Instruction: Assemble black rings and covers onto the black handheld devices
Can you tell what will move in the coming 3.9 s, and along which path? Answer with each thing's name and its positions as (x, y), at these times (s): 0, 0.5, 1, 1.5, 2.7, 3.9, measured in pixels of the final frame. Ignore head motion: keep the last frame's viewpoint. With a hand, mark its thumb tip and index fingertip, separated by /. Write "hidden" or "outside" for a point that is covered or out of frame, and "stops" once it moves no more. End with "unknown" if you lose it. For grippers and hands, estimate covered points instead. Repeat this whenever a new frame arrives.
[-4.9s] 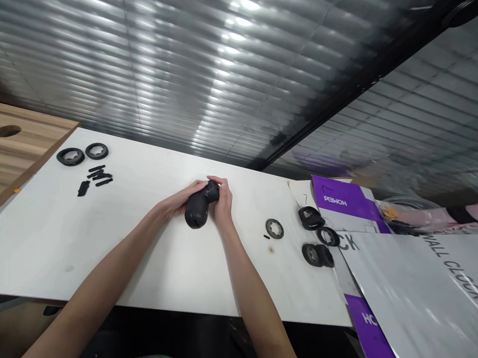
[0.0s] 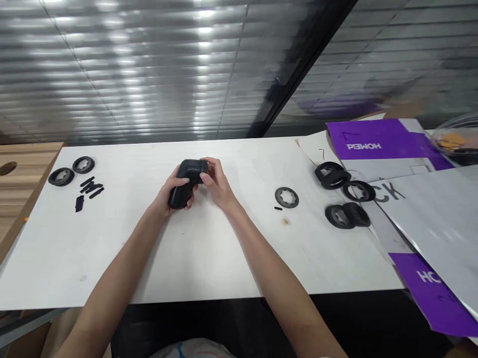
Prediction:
black handheld device: (184, 183) (183, 183) (187, 181) (190, 176) (193, 181) (198, 183)
left hand: (190, 179)/(193, 172) (189, 179)/(193, 175) (195, 185)/(193, 163) (206, 188)/(187, 159) (208, 191)/(185, 165) (206, 192)/(192, 159)
right hand: (200, 172)/(199, 162) (198, 171)/(199, 161) (201, 171)/(201, 160) (207, 167)/(194, 167) (210, 169)/(194, 172) (212, 170)/(188, 169)

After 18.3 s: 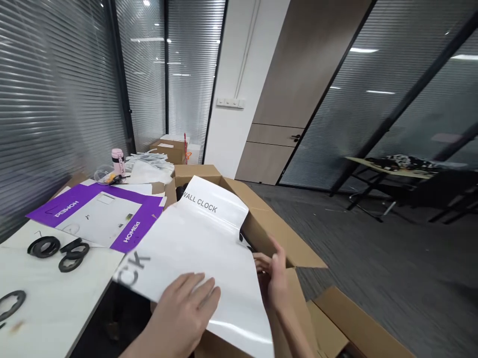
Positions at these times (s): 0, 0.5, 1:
white WALL CLOCK sheet: (203, 261) (218, 230) (216, 228)
left hand: (203, 300)/(225, 285) (224, 284)/(219, 257) (220, 280)/(218, 253)
right hand: (263, 257)/(255, 242) (241, 223)/(239, 214) (222, 221)/(221, 212)

